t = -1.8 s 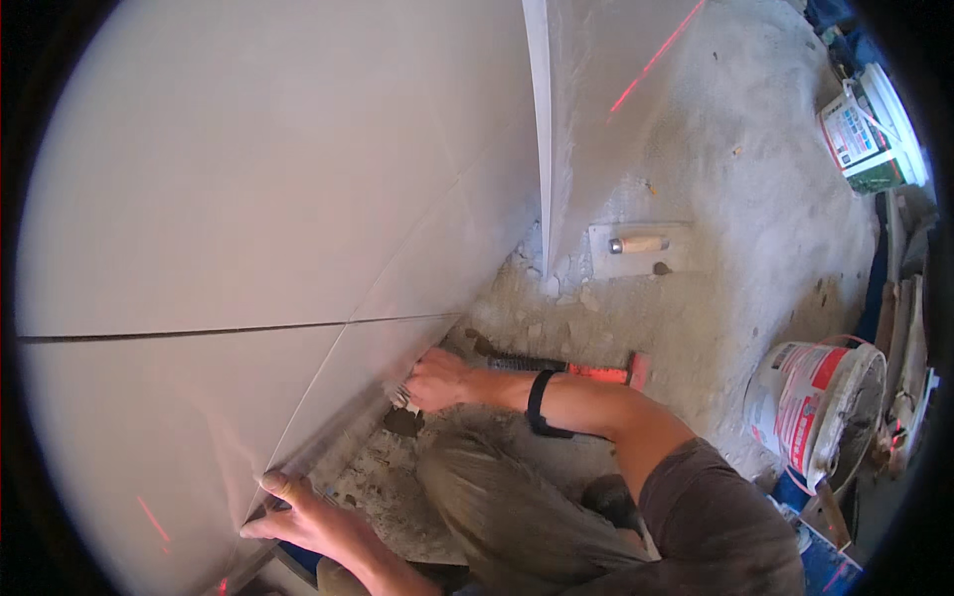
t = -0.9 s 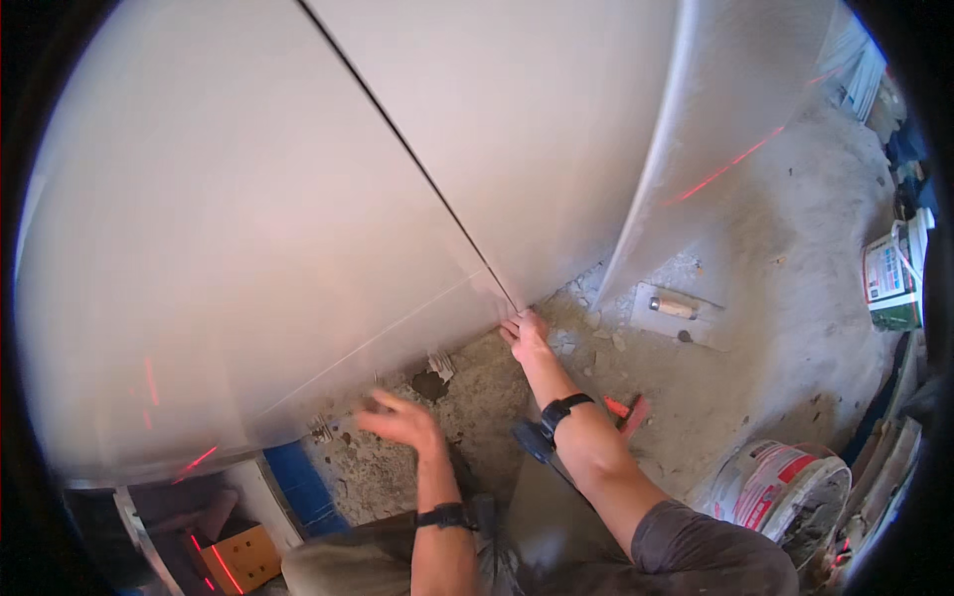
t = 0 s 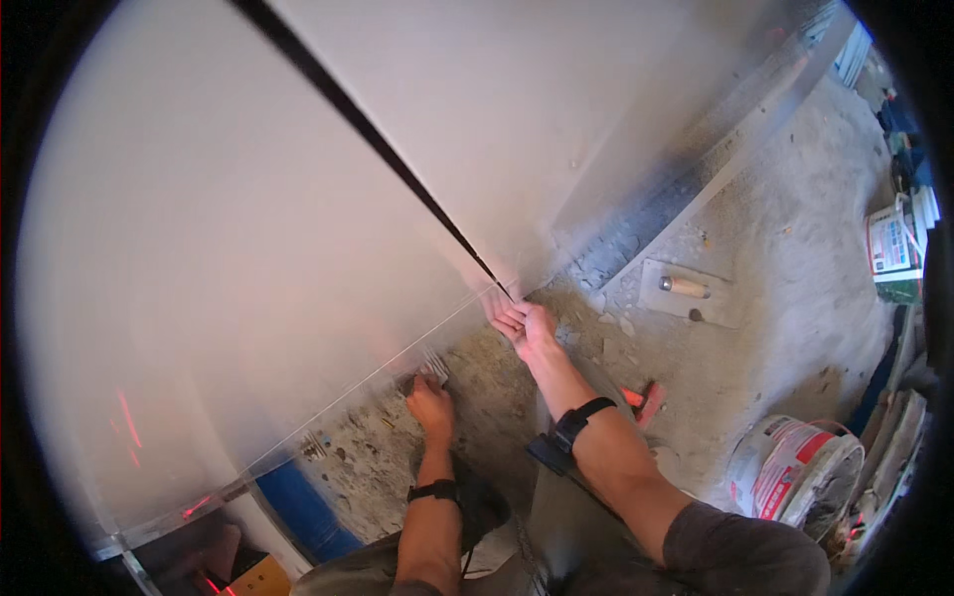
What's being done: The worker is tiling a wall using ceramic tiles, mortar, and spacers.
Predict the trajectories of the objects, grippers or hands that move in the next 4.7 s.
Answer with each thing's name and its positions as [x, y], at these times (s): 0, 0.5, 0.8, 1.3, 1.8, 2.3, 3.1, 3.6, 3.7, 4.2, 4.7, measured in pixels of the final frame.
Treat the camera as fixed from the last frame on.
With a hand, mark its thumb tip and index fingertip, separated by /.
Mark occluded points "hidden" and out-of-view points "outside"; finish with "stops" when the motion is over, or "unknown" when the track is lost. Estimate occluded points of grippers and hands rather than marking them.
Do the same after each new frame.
small stack of tile shims: [432, 370] [428, 369] [433, 366] [433, 368] [430, 370] [408, 365] hidden hidden hidden hidden hidden
left hand: [432, 380]/[430, 379] [425, 380]/[425, 380] [434, 368]/[430, 377] [434, 366]/[429, 375] [426, 376]/[422, 379] [425, 367]/[416, 367] [343, 449]/[315, 420] [321, 556]/[315, 525] [335, 537]/[328, 510] unknown
right hand: [517, 300]/[510, 300] [511, 300]/[506, 298] [516, 296]/[504, 299] [505, 297]/[485, 314] [504, 303]/[484, 319] [497, 295]/[485, 303] [523, 366]/[522, 354] [524, 369]/[521, 360] [521, 363]/[517, 354] [595, 444]/[602, 441] [711, 558]/[712, 547]

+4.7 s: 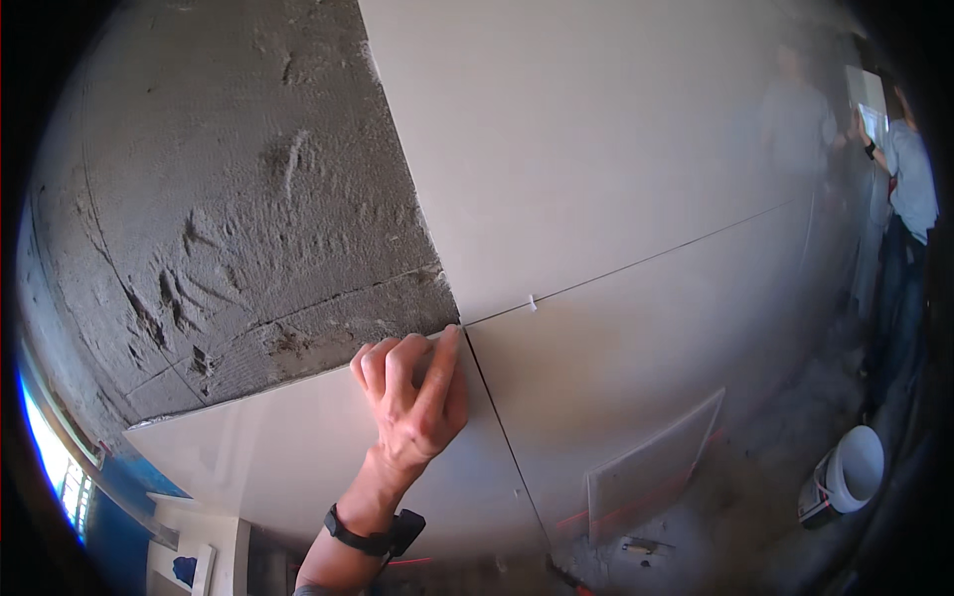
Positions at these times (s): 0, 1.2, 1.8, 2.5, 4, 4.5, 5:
long steel trowel with wooden handle: hidden hidden hidden outside hidden outside [266, 422]
left hand: [439, 364]/[449, 332] [384, 421]/[358, 374] [280, 485]/[276, 481] outside outside outside outside

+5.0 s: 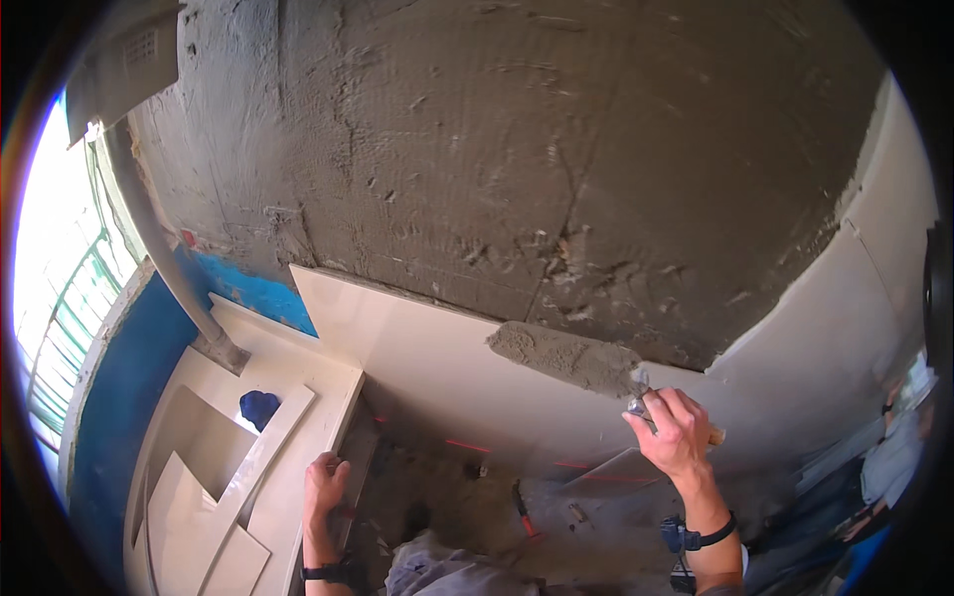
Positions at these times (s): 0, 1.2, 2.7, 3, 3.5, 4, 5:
long steel trowel with wooden handle: [574, 361] [400, 301] [355, 237] [351, 249] [345, 244] [350, 247] [378, 282]
left hand: [347, 466]/[337, 456] [334, 441]/[328, 433] [302, 283]/[293, 260] [303, 285]/[292, 260] [303, 285]/[292, 261] [319, 280]/[294, 257] [326, 301]/[299, 271]
right hand: [633, 417]/[647, 399] [449, 351]/[455, 325] [379, 285]/[406, 287] [379, 297]/[403, 296] [372, 297]/[397, 294] [380, 303]/[400, 289] [402, 343]/[420, 324]

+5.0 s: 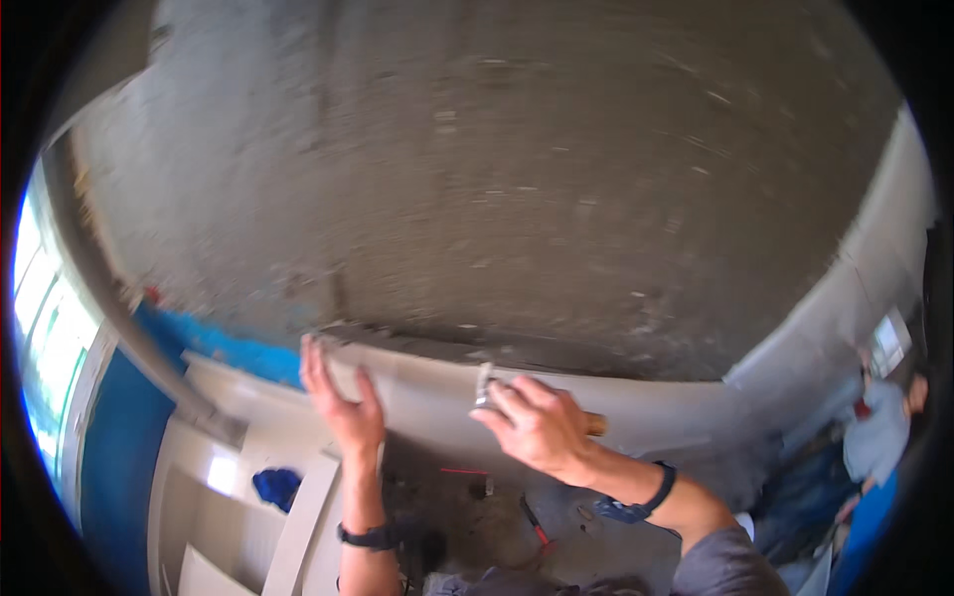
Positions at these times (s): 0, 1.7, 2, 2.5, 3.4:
long steel trowel with wooden handle: [441, 353] [707, 456] [696, 487] [684, 487] [682, 486]
left hand: [356, 371]/[318, 340] [602, 401]/[603, 376] [651, 407]/[655, 381] [694, 411]/[701, 384] [626, 431]/[638, 419]
right hand: [480, 417]/[494, 391] [713, 508]/[706, 508] [694, 535]/[687, 541] [684, 536]/[676, 545] [682, 530]/[672, 535]

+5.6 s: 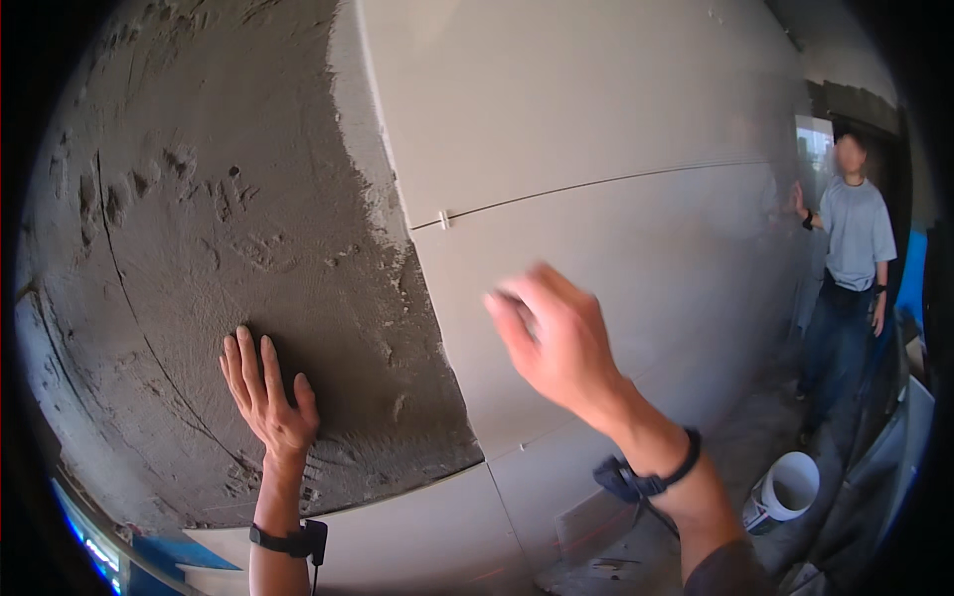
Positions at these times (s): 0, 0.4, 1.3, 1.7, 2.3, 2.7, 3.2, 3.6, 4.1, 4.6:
small white tile spacer: [446, 219] [458, 216] [461, 217] [461, 232] [463, 220] [465, 212] [459, 214] [454, 215] [500, 211] hidden
left hand: [293, 375]/[262, 335] [297, 376]/[268, 338] [297, 378]/[269, 339] [297, 377]/[270, 338] [300, 378]/[273, 337] [303, 382]/[277, 342] [305, 380]/[281, 340] [307, 384]/[282, 345] [310, 384]/[284, 347] [327, 378]/[298, 337]
right hand: [498, 300]/[506, 295] [463, 215]/[470, 220] [468, 217]/[491, 230] [474, 230]/[489, 244] [440, 220]/[460, 237] [470, 207]/[488, 233] [443, 234]/[456, 244] [464, 213]/[476, 228] [508, 213]/[525, 228] [546, 198]/[561, 206]

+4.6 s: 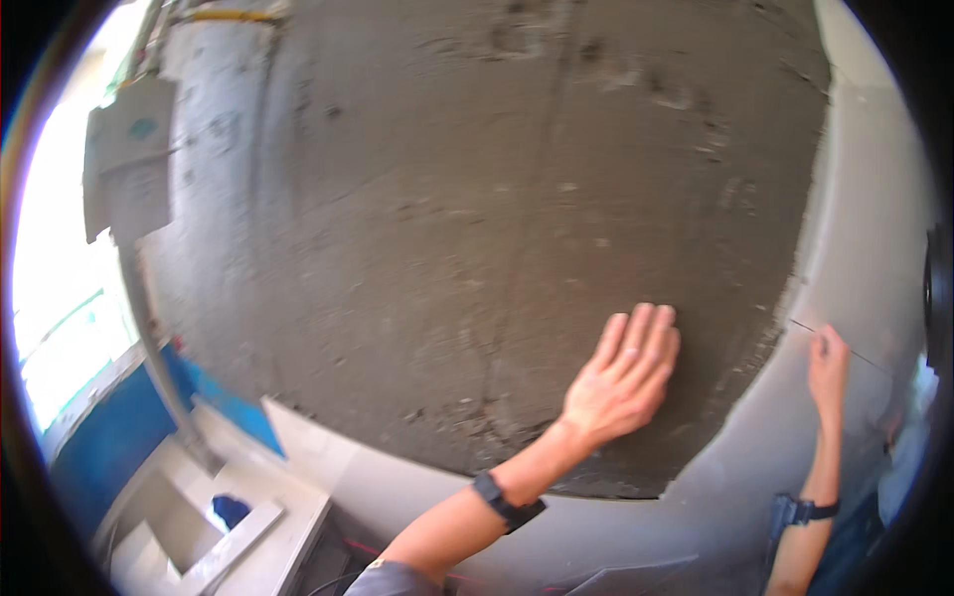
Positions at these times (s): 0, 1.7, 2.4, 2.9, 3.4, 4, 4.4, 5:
right hand: [816, 334]/[820, 344] outside outside outside outside outside outside unknown

